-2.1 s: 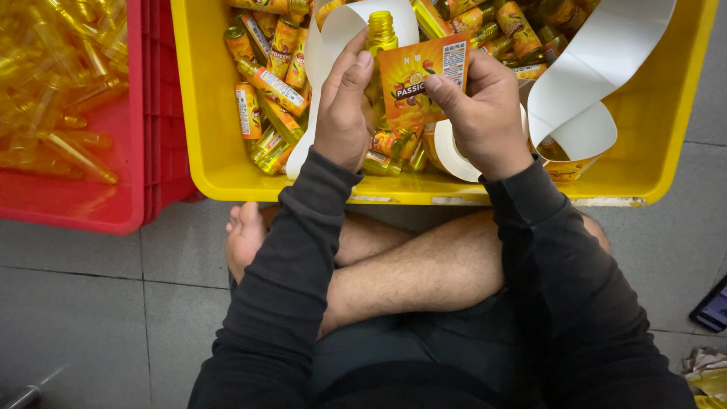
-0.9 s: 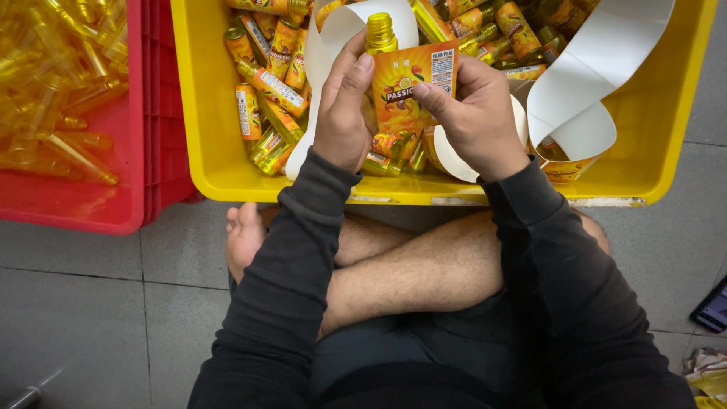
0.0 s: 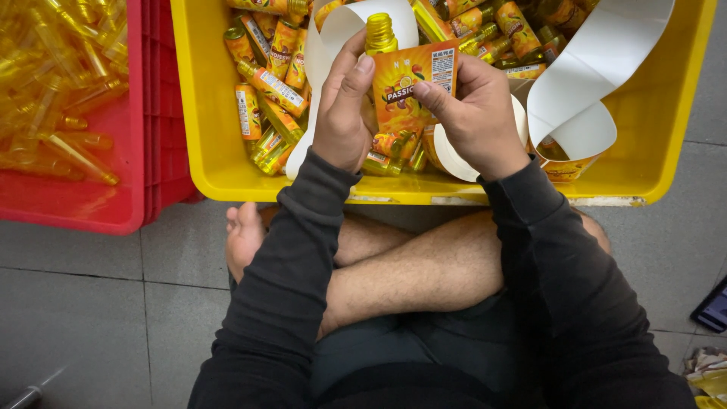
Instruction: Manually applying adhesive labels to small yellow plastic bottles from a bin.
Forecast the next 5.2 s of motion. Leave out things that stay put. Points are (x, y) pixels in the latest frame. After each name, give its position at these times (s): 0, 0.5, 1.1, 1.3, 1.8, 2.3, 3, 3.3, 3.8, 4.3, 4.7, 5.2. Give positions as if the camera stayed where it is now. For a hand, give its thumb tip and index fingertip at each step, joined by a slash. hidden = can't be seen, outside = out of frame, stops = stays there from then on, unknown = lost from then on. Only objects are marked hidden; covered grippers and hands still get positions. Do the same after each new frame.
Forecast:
yellow plastic bottle: (382, 64) (385, 64) (387, 65) (388, 65) (391, 63) (390, 63) (386, 67) (389, 67) (383, 74) (361, 80) stops
orange adhesive label: (415, 85) (415, 85) (414, 85) (415, 84) (419, 77) (421, 75) (419, 81) (420, 78) (414, 81) (403, 88) (396, 91) (388, 92)
left hand: (366, 67)/(380, 28) (378, 77)/(382, 29) (394, 92)/(382, 31) (397, 101)/(381, 32) (404, 119)/(383, 29) (410, 126)/(376, 29) (391, 79)/(377, 34) (402, 107)/(373, 34) (397, 107)/(372, 38) (370, 74)/(366, 41) (364, 67)/(374, 56) (358, 80)/(368, 54)
right hand: (420, 91)/(419, 76) (421, 90)/(419, 75) (420, 89)/(418, 76) (421, 90)/(419, 74) (426, 82)/(423, 69) (430, 79)/(428, 63) (426, 81)/(424, 70) (428, 81)/(427, 69) (422, 86)/(422, 77) (417, 87)/(417, 83) (417, 91)/(416, 87) (410, 97)/(411, 87)

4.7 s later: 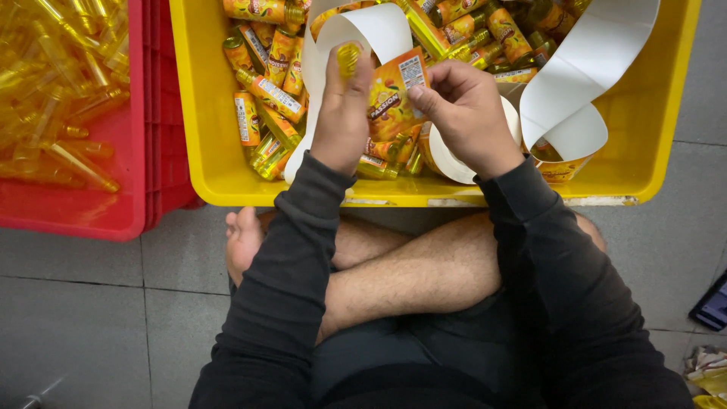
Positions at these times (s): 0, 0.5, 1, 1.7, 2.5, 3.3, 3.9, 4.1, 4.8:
yellow plastic bottle: (358, 84) (362, 86) (357, 87) (360, 86) (369, 65) (362, 82) (362, 87) (360, 84) (358, 80)
orange adhesive label: (396, 93) (389, 95) (378, 96) (381, 96) (388, 77) (380, 97) (379, 101) (375, 96) (374, 88)
left hand: (365, 70)/(375, 58) (359, 82)/(369, 57) (363, 100)/(360, 53) (363, 88)/(363, 45) (379, 91)/(365, 38) (349, 74)/(370, 53) (352, 71)/(375, 75) (370, 94)/(375, 65) (363, 86)/(352, 48)
right hand: (417, 93)/(417, 90) (411, 100)/(412, 90) (406, 106)/(407, 96) (402, 113)/(403, 111) (414, 98)/(414, 93) (401, 115)/(401, 115) (397, 120)/(397, 120) (399, 117)/(399, 117) (402, 111)/(400, 108)

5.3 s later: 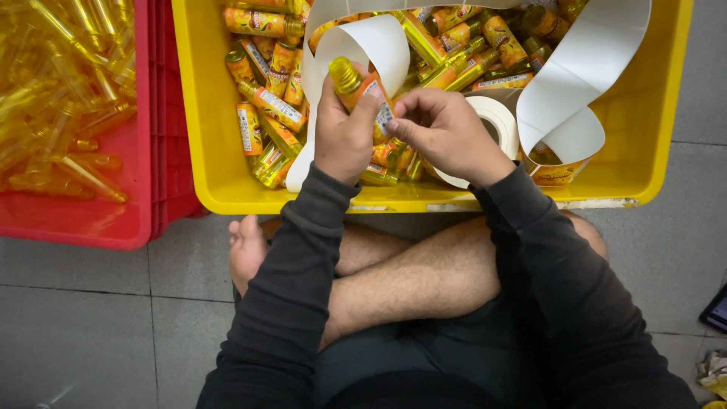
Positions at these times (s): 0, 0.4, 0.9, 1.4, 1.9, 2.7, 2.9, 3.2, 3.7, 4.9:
yellow plastic bottle: (357, 97) (355, 101) (353, 102) (349, 104) (346, 106) (353, 95) (353, 95) (354, 97) (358, 104) (358, 76)
orange adhesive label: (368, 102) (368, 110) (365, 114) (360, 114) (360, 119) (367, 99) (368, 100) (366, 99) (372, 104) (367, 74)
left hand: (374, 98)/(370, 76) (373, 91)/(370, 83) (368, 88)/(365, 86) (361, 98)/(356, 73) (360, 84)/(351, 76) (367, 96)/(343, 72) (368, 89)/(340, 75) (376, 105)/(342, 77) (370, 99)/(343, 88) (347, 81)/(345, 60)
right hand: (395, 128)/(394, 123) (390, 136)/(390, 132) (385, 139)/(387, 137) (385, 141)/(388, 139) (384, 140)/(388, 142) (402, 111)/(405, 111) (401, 110)/(407, 106) (402, 108)/(410, 98) (401, 107)/(412, 95) (396, 117)/(411, 97)

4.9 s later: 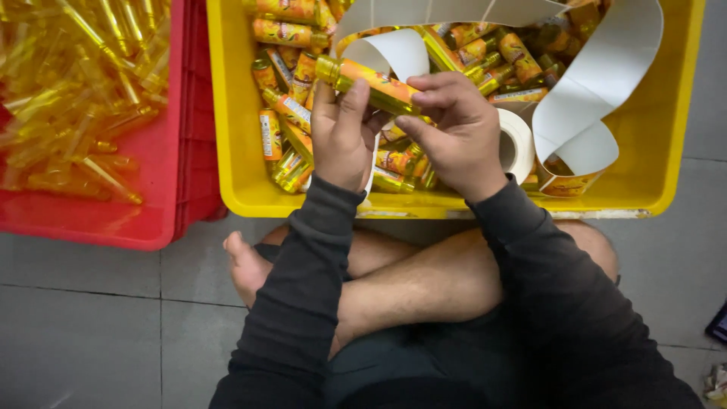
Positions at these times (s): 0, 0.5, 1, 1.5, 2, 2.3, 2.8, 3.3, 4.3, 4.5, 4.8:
yellow plastic bottle: (369, 85) (331, 70) (268, 44) stops
orange adhesive label: (378, 83) (340, 70) (271, 48) stops
label roll's long white backing strip: (593, 85) (593, 85) (593, 85) (593, 85) (612, 72) (604, 65) (616, 58) (612, 60) (473, 52) (479, 48) (471, 33)
orange adhesive label: hidden hidden hidden hidden hidden hidden (434, 62) (418, 63) (543, 37) (584, 20) (386, 84)
left hand: (358, 90)/(357, 70) (293, 63)/(314, 63) (361, 99)/(306, 53) (366, 110)/(339, 59) (368, 102)/(335, 62) (397, 134)/(408, 111) (400, 111)/(382, 83) (396, 101)/(372, 45) (354, 126)/(359, 59) (352, 123)/(344, 41) (371, 104)/(336, 55)
right hand: (405, 125)/(421, 106) (403, 125)/(406, 103) (447, 88)/(451, 66) (479, 72)/(487, 50) (440, 77)/(451, 49) (408, 94)/(427, 54) (461, 65)/(472, 26) (406, 104)/(414, 80) (577, 34)/(560, 33) (592, 43)/(592, 38) (396, 123)/(439, 57)

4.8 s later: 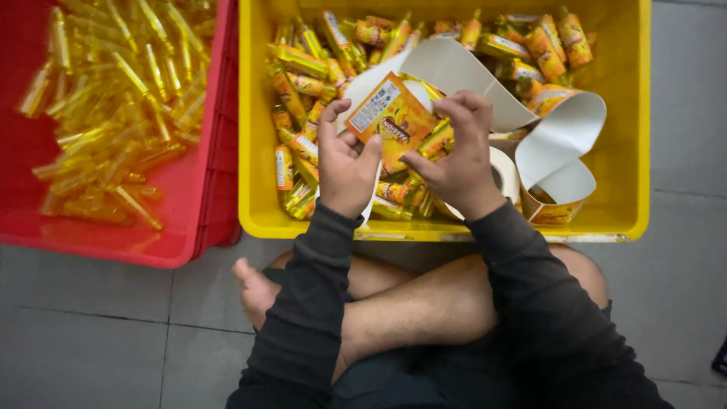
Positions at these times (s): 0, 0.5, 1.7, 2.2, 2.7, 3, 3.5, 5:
orange adhesive label: (391, 122) (352, 167) (140, 168) (486, 129) (485, 121) (478, 129) (458, 139) (462, 135)
yellow plastic bottle: hidden hidden hidden (374, 119) (420, 125) (421, 120) (419, 127) (439, 124)
left hand: (378, 138)/(349, 99) (343, 182)/(310, 112) (180, 163)/(186, 145) (377, 149)/(375, 113) (427, 135)/(412, 98) (424, 123)/(407, 96) (408, 122)/(414, 97) (463, 147)/(444, 100)
right hand: (399, 154)/(434, 100) (387, 160)/(385, 108) (162, 163)/(160, 167) (498, 143)/(503, 137) (490, 128)/(491, 117) (481, 125)/(478, 117) (458, 132)/(458, 128) (467, 127)/(462, 130)

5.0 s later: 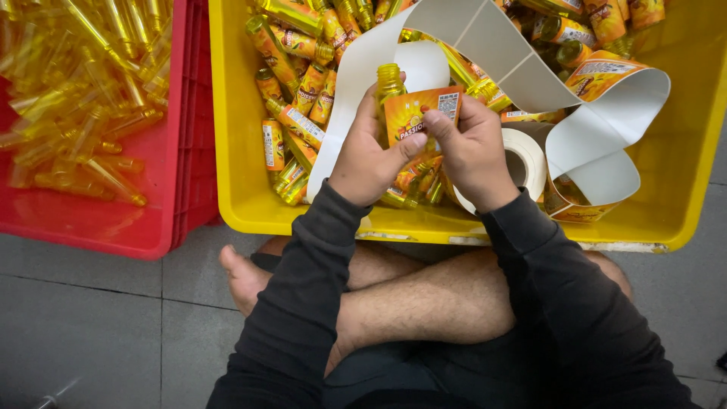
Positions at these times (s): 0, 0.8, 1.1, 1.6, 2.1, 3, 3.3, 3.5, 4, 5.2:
orange adhesive label: (421, 123) (423, 123) (416, 126) (415, 124) (411, 129) (423, 121) (411, 125) (419, 118) (406, 124) (400, 125)
yellow plastic bottle: (393, 109) (395, 112) (388, 114) (386, 113) (382, 116) (397, 111) (384, 113) (395, 108) (380, 111) (376, 111)
left hand: (419, 139)/(401, 78) (420, 145)/(396, 79) (406, 122)/(395, 82) (393, 116)/(393, 81) (380, 108)/(390, 82) (420, 156)/(398, 87) (382, 101)/(403, 93) (417, 144)/(404, 94) (394, 118)/(401, 94) (386, 125)/(384, 91)
right hand: (428, 113)/(424, 116) (442, 98)/(426, 110) (433, 97)/(423, 120) (434, 98)/(420, 115) (427, 102)/(416, 113) (434, 92)/(420, 105) (425, 98)/(413, 114) (430, 93)/(418, 109) (422, 101)/(417, 119) (416, 109)/(411, 125)

